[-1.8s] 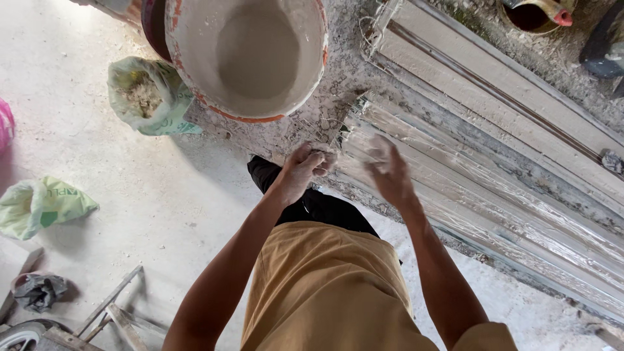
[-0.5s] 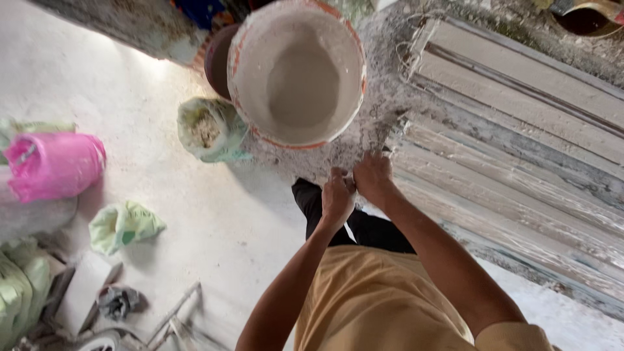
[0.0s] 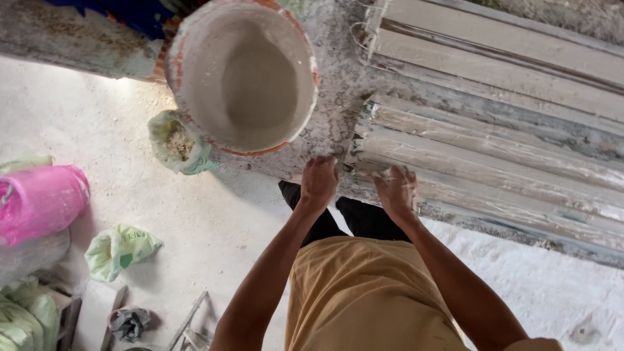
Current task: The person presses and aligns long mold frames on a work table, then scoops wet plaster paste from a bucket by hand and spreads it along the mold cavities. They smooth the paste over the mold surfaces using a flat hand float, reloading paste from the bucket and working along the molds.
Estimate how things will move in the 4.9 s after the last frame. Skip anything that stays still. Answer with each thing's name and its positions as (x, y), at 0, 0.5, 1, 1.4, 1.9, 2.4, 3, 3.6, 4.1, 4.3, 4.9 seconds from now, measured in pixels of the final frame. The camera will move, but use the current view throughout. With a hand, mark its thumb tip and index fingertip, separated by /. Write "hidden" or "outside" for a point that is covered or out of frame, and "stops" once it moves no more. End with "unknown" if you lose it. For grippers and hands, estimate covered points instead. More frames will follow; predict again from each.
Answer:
left hand: (337, 165)/(335, 157) (356, 177)/(330, 160) (352, 179)/(326, 162) (340, 180)/(316, 154) (307, 207)/(284, 190) (311, 247)/(288, 235) (323, 301)/(301, 297) (351, 225)/(351, 209) (303, 206)/(300, 192) (288, 227)/(281, 215) (280, 181)/(272, 170)
right hand: (374, 175)/(389, 169) (398, 189)/(405, 193) (363, 213)/(373, 189) (401, 206)/(401, 196) (335, 175)/(350, 145) (546, 214)/(549, 211) (440, 133)/(448, 147) (414, 186)/(411, 172) (453, 171)/(451, 171) (425, 158)/(428, 143) (509, 138)/(510, 140)

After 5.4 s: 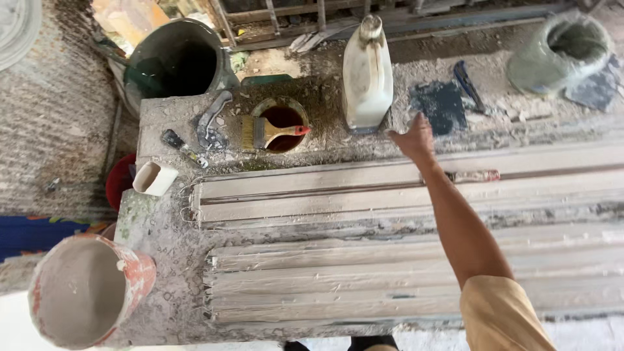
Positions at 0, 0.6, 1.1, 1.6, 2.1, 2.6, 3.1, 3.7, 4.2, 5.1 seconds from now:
flat dark rectangular hand float: (438, 107) (430, 132) outside outside (227, 259) (228, 258) (254, 260) (448, 244) (620, 230) outside
left hand: (235, 325)/(225, 321) outside outside outside (248, 267)/(233, 255) (252, 258)/(229, 250) (273, 252)/(266, 247) (472, 239)/(454, 236) outside/(602, 232) outside
right hand: (389, 126)/(422, 103) (426, 176)/(425, 169) outside outside (248, 242)/(239, 241) (247, 244)/(235, 238) (274, 248)/(268, 237) (469, 240)/(452, 226) outside/(611, 214) outside

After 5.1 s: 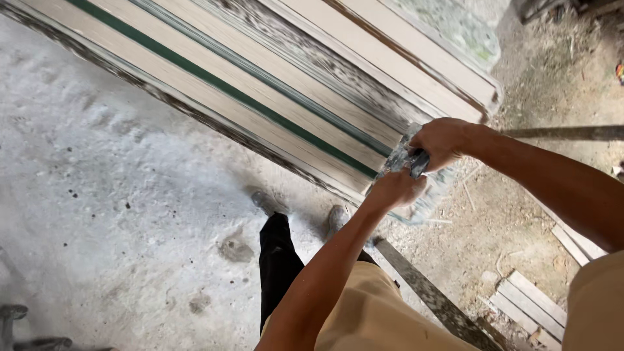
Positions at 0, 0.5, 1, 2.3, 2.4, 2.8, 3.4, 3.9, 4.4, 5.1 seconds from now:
flat dark rectangular hand float: (408, 162) (455, 218) (359, 203) outside outside outside outside outside outside outside
left hand: (423, 178)/(405, 175) (452, 244)/(440, 238) (336, 226)/(351, 212) outside outside outside outside outside outside outside
right hand: (425, 174)/(418, 161) (467, 235)/(472, 227) (350, 227)/(366, 206) outside outside outside outside outside outside outside

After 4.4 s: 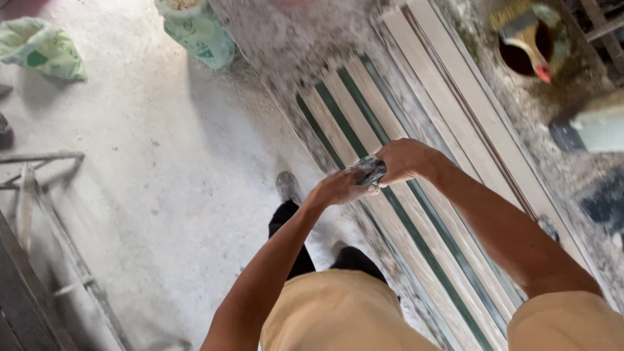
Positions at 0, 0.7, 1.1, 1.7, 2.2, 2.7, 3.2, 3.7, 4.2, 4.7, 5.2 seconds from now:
flat dark rectangular hand float: (369, 172) outside outside outside outside outside outside outside (217, 314) (34, 219) outside
left hand: (379, 189)/(369, 170) outside/(474, 341) outside outside outside outside outside outside (215, 306)/(213, 305) (65, 227)/(66, 219) (29, 146)/(26, 137)
right hand: (384, 184)/(384, 167) outside/(497, 343) outside outside outside outside outside outside (273, 302)/(261, 305) (199, 209)/(180, 221) outside

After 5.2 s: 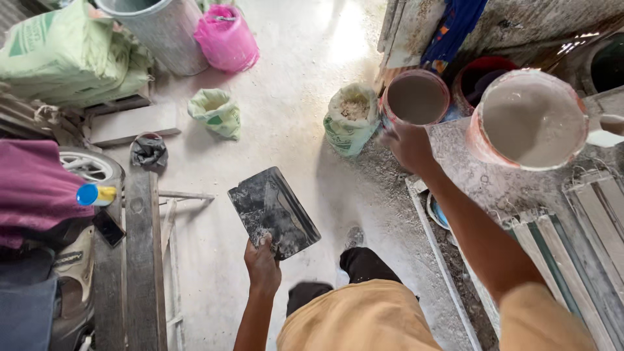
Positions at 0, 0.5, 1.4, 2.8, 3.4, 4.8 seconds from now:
plaster-coated orange bucket: (529, 120) (529, 120) (542, 135) (537, 151) (532, 154) (530, 159)
flat dark rectangular hand float: (274, 214) (326, 155) (449, 166) (476, 147) stops
left hand: (267, 234)/(266, 225) (313, 176)/(312, 179) (437, 194)/(417, 209) (501, 116)/(504, 104) (502, 111)/(501, 107) (493, 123)/(493, 122)
right hand: (381, 139)/(391, 138) (420, 150)/(426, 148) (550, 190)/(544, 185) (489, 183)/(490, 188) (496, 184)/(494, 187) (494, 192)/(495, 194)

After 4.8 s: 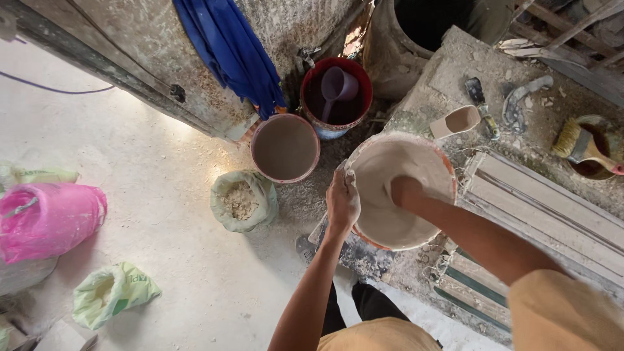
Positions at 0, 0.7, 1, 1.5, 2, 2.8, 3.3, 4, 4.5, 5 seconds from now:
left hand: (349, 175)/(348, 168) (352, 176)/(352, 176) (354, 176)/(355, 175) (353, 173)/(353, 171) (353, 173)/(353, 170) (351, 175)/(351, 163) (355, 174)/(354, 165) (329, 163)/(341, 157) (375, 163)/(358, 156) (394, 196)/(387, 193)
right hand: (394, 196)/(396, 193) (360, 201)/(361, 198) (399, 192)/(400, 189) (395, 186)/(400, 188) (400, 190)/(400, 188) (363, 211)/(370, 205) (391, 236)/(399, 230) (386, 208)/(397, 208) (436, 217)/(439, 219) (448, 209)/(448, 210)

